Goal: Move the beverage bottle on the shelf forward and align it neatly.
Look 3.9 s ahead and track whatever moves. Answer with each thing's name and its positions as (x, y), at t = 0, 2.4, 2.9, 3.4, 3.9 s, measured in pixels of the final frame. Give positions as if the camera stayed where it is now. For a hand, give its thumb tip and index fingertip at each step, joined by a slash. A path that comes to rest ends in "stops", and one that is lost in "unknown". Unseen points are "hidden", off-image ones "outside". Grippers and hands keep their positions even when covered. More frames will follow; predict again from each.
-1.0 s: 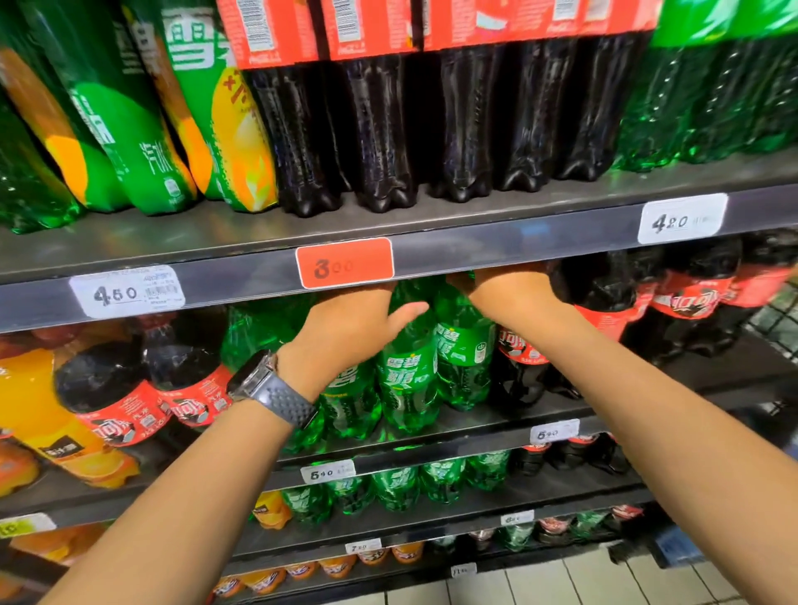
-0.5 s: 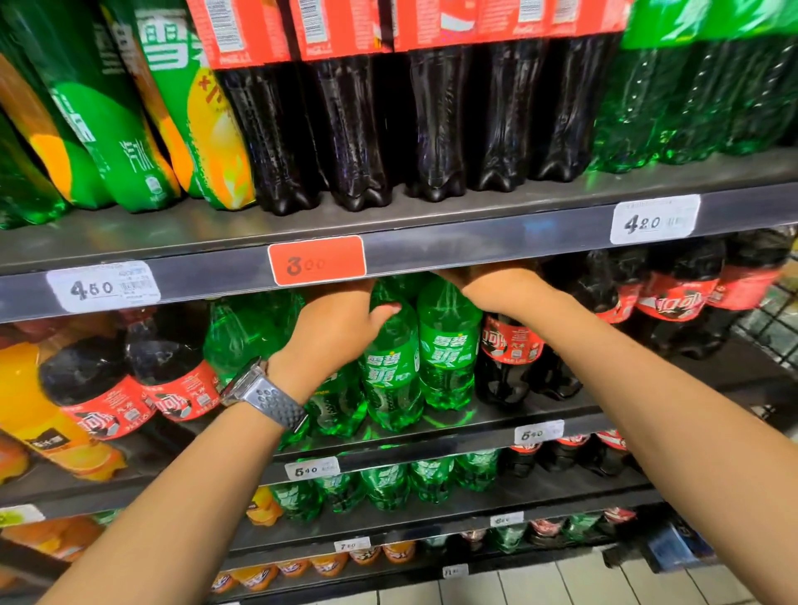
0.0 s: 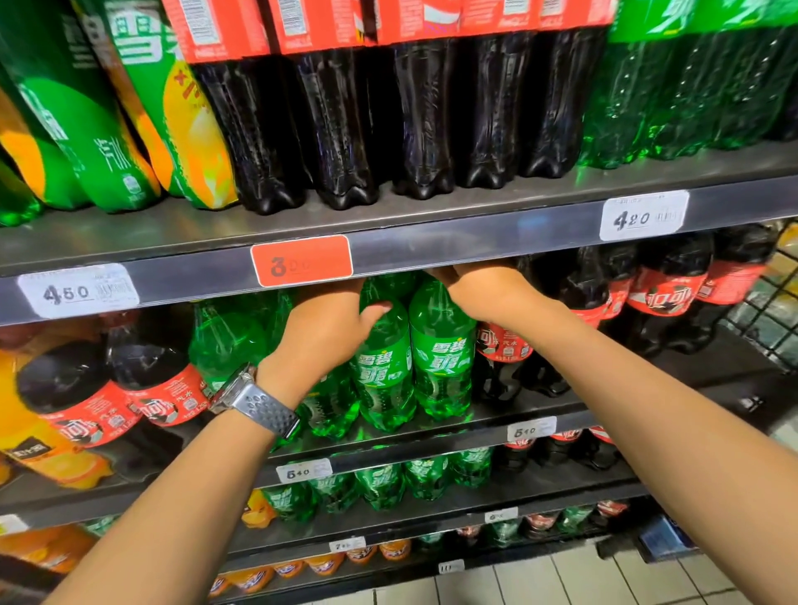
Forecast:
large Coca-Cola bottle: (503, 349) (498, 336) (517, 334) (502, 333) (505, 334)
large Coca-Cola bottle: (574, 318) (573, 325) (571, 324) (569, 325) (554, 326)
left hand: (386, 300)/(352, 281) (514, 257)/(503, 236) (523, 280)/(512, 304) (558, 398)/(541, 344) (587, 418)/(590, 369)
right hand: (447, 276)/(435, 258) (558, 250)/(558, 218) (567, 265)/(569, 249) (583, 291)/(594, 266) (623, 334)/(602, 322)

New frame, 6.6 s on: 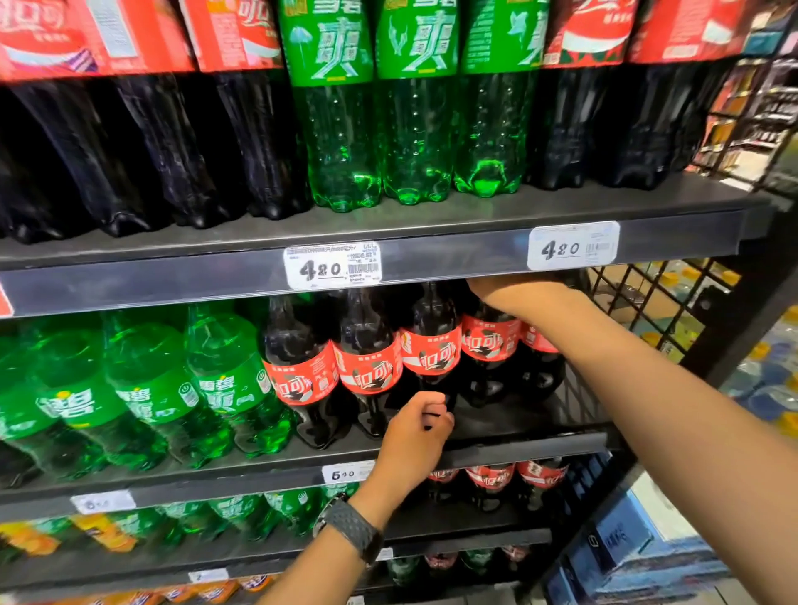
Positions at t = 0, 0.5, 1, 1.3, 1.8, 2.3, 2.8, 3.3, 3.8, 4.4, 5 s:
large Coca-Cola bottle: (542, 346) (552, 335) (561, 328) (556, 331) (568, 335) (576, 340) (566, 338) (576, 334) (576, 334) hidden hidden
small Coca-Cola bottle with green-trimmed label: (580, 81) (580, 81) (580, 81) (580, 81) (580, 81) (580, 81) (580, 81) (580, 81) (580, 81) (572, 61) (570, 60)
small Coca-Cola bottle: (667, 81) (667, 81) (667, 81) (667, 81) (667, 81) (667, 81) (667, 81) (667, 81) (667, 81) (673, 48) (657, 45)
left hand: (447, 414)/(447, 401) (477, 407)/(459, 373) (518, 414)/(508, 380) (520, 405)/(507, 373) (540, 405)/(522, 367) (577, 409)/(549, 361) (570, 402)/(540, 356) (581, 399)/(590, 383) (731, 70)/(764, 22) outside outside

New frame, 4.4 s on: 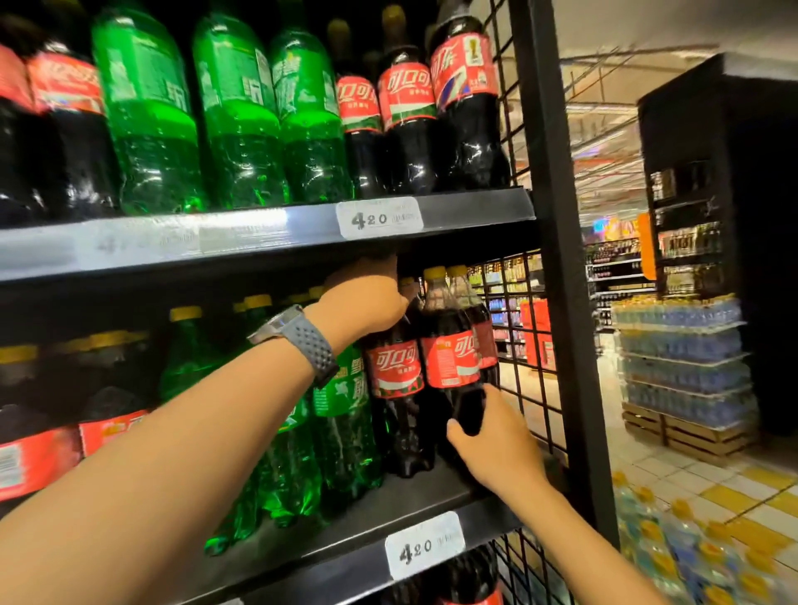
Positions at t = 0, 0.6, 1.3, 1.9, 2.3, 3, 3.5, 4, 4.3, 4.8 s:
small green Sprite bottle: (284, 437) (284, 437) (284, 437) (284, 437) (284, 437) (284, 437) (284, 437) (284, 437) (284, 437) (277, 414)
left hand: (416, 285)/(389, 252) (392, 278)/(386, 277) (458, 277)/(459, 253) (453, 279)/(453, 268) (473, 266)/(452, 278) (483, 272)/(451, 271) (464, 318)/(440, 261) (342, 290)/(332, 260) (275, 303)/(270, 289) (266, 306)/(253, 303)
right hand: (448, 418)/(471, 390) (437, 422)/(468, 387) (492, 407)/(499, 385) (483, 418)/(487, 386) (483, 417)/(503, 372) (486, 417)/(508, 374) (479, 415)/(490, 372) (371, 390)/(373, 362) (329, 306)/(323, 272) (302, 305)/(317, 294)

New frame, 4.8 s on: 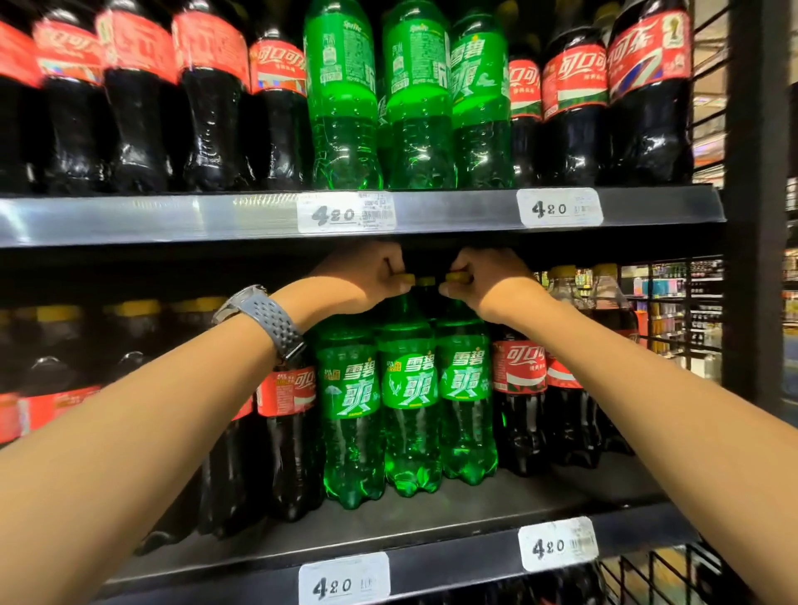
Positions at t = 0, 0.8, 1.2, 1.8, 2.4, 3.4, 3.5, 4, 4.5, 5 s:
small green Sprite bottle: (350, 399) (351, 398) (347, 398) (333, 427) (333, 427) (333, 427) (333, 427) (333, 427) (333, 427) hidden
small Coca-Cola bottle: hidden hidden (85, 440) (85, 440) (85, 440) (82, 436) (80, 435) (72, 436) (66, 437) (73, 433)
small Coca-Cola bottle: hidden hidden hidden outside outside outside outside outside outside (5, 437)
left hand: (409, 285)/(397, 281) (376, 280)/(369, 269) (301, 293)/(277, 289) (271, 301)/(251, 300) (231, 314)/(244, 299) (95, 304)/(92, 300) (93, 308)/(67, 308) (80, 310)/(72, 309) (5, 304)/(34, 281) (8, 329)/(28, 305)
right hand: (439, 287)/(451, 279) (414, 281)/(417, 264) (336, 294)/(338, 277) (273, 306)/(273, 272) (270, 312)/(269, 297) (120, 319)/(121, 280) (120, 318)/(123, 305) (113, 317)/(132, 302) (102, 314)/(117, 283) (38, 320)/(50, 315)

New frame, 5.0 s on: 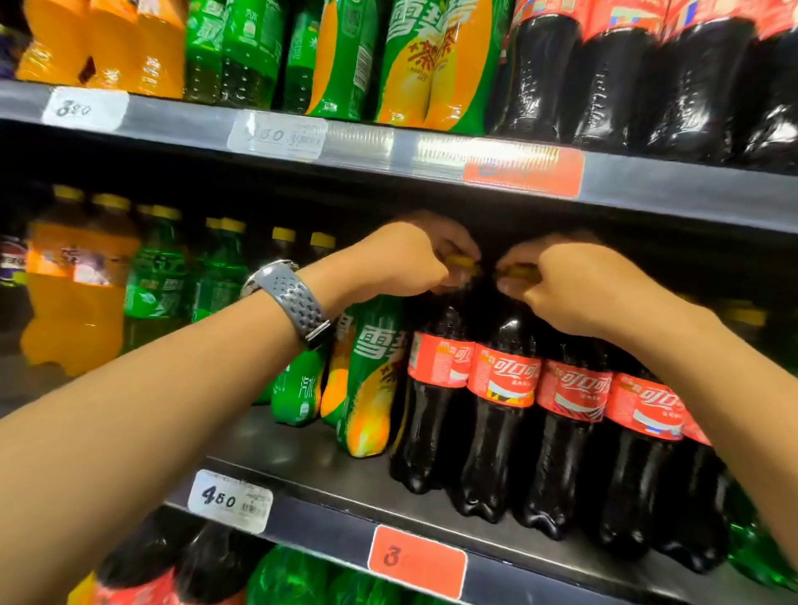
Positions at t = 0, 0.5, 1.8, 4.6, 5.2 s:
green and yellow Sprite tea bottle: (373, 368) (373, 368) (381, 363) (388, 379) (398, 403)
green and yellow Sprite tea bottle: (339, 368) (339, 368) (343, 341) (328, 363) (328, 363)
green and yellow Sprite tea bottle: (302, 368) (302, 368) (302, 368) (302, 368) (299, 347)
green and yellow Sprite tea bottle: hidden hidden (253, 349) (253, 349) (256, 320)
left hand: (464, 279)/(479, 260) (473, 274)/(483, 259) (384, 253)/(388, 245) (318, 246)/(345, 222) (289, 243)/(280, 242)
right hand: (495, 277)/(490, 273) (496, 282)/(490, 271) (382, 262)/(403, 252) (354, 233)/(386, 234) (291, 239)/(303, 226)

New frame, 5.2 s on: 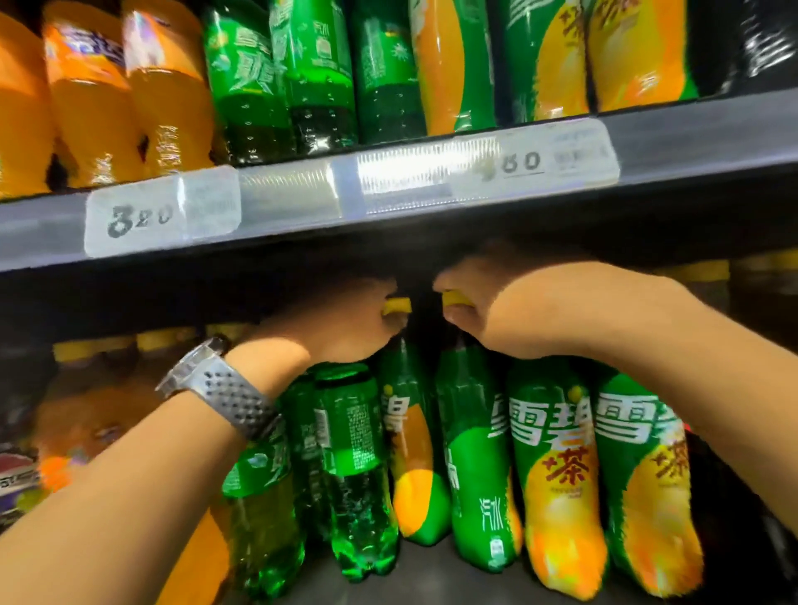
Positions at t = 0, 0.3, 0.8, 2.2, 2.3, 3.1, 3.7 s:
green and yellow Sprite tea bottle: (476, 443) (475, 437) (470, 441) (436, 466) stops
green and yellow Sprite tea bottle: (410, 430) (394, 431) (394, 439) (376, 459) (376, 459) (376, 459) hidden
small green Sprite bottle: (352, 455) (352, 455) (352, 455) (323, 452) (321, 453) (310, 451) (301, 459)
small green Sprite bottle: (259, 480) (259, 480) (259, 480) (237, 469) (239, 466) (230, 465) (231, 470)
left hand: (407, 313)/(393, 315) (412, 314)/(382, 314) (421, 306)/(397, 309) (267, 335)/(268, 325) (276, 335)/(257, 329) (257, 342)/(248, 337) (189, 334)/(176, 332)
right hand: (443, 308)/(434, 285) (442, 309)/(445, 301) (432, 306)/(447, 296) (299, 334)/(293, 320) (280, 337)/(310, 317) (316, 343)/(282, 327) (197, 335)/(203, 305)

